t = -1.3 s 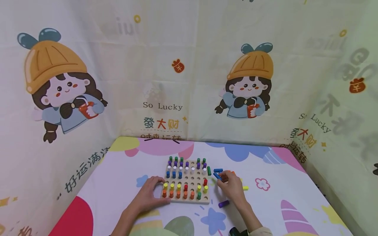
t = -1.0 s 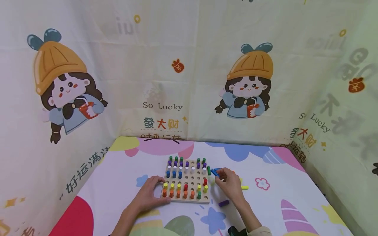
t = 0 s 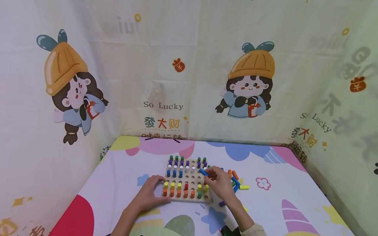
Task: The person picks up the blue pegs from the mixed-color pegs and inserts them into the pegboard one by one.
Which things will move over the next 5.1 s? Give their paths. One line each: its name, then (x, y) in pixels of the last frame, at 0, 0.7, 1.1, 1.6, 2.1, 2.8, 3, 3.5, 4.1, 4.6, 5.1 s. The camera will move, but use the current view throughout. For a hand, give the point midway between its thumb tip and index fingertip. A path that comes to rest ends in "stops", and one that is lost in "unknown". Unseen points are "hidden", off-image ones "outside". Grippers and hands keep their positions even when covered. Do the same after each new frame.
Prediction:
blue peg: (204, 172) (196, 173) (194, 173) (191, 174) (190, 176) stops
right hand: (204, 177) (197, 177) (195, 178) (191, 178) (191, 179) (187, 176) (188, 177) (191, 180) (198, 179) (204, 178) (210, 178)

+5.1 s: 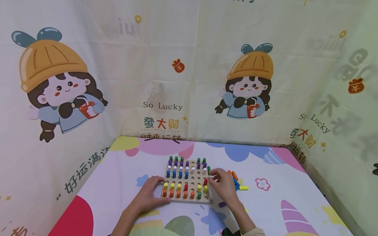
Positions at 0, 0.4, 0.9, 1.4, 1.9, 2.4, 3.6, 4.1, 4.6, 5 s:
blue peg: (223, 175) (223, 175) (223, 175) (223, 175) (223, 175) (223, 176) (223, 175) (222, 174) (217, 174) (214, 174)
right hand: (209, 178) (213, 178) (219, 179) (222, 179) (225, 179) (225, 180) (225, 178) (223, 178) (219, 178) (216, 178)

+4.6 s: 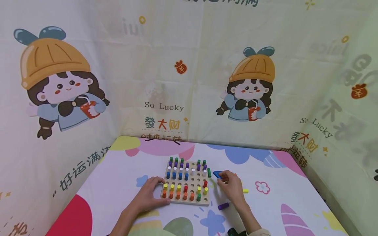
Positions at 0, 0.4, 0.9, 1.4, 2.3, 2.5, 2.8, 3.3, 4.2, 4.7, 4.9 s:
blue peg: (217, 176) (213, 175) (208, 176) (203, 175) (197, 176) (196, 176) (196, 177) (194, 177) stops
right hand: (219, 180) (215, 180) (209, 180) (204, 180) (198, 180) (197, 180) (196, 181) (194, 178) (197, 178) (204, 178) (206, 178)

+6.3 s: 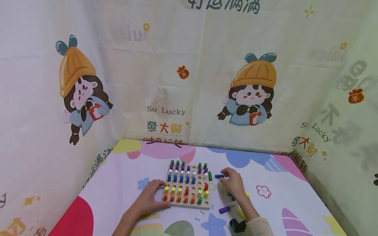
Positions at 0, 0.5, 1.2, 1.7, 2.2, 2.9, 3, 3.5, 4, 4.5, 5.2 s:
blue peg: (219, 176) (219, 176) (219, 177) (218, 178) (218, 177) (216, 177) (214, 177) (209, 178) (205, 179) (202, 181) (200, 180)
right hand: (222, 178) (222, 178) (221, 179) (221, 181) (220, 181) (216, 181) (216, 181) (210, 182) (206, 182) (204, 182) (201, 180)

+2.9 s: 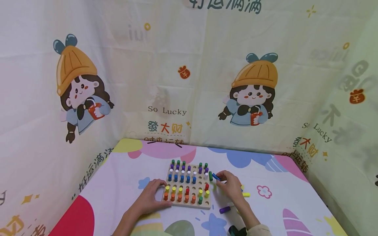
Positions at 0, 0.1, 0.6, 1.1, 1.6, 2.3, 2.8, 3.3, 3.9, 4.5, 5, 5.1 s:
blue peg: (216, 177) (215, 177) (210, 177) (206, 179) (203, 181) stops
right hand: (217, 181) (216, 181) (211, 182) (207, 182) (204, 182) (201, 180) (203, 181) (210, 185) (222, 187) (232, 189) (238, 190) (240, 191)

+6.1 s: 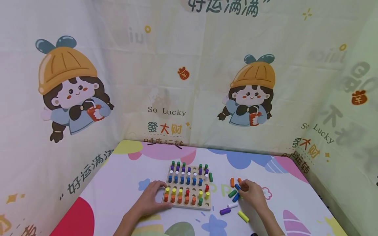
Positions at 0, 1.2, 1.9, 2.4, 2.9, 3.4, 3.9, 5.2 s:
blue peg: (238, 187) (240, 187) (234, 185) (228, 185) (222, 185) (215, 186) (210, 186) (207, 181)
right hand: (241, 191) (242, 190) (234, 188) (229, 187) (222, 189) (216, 190) (211, 188) (205, 182)

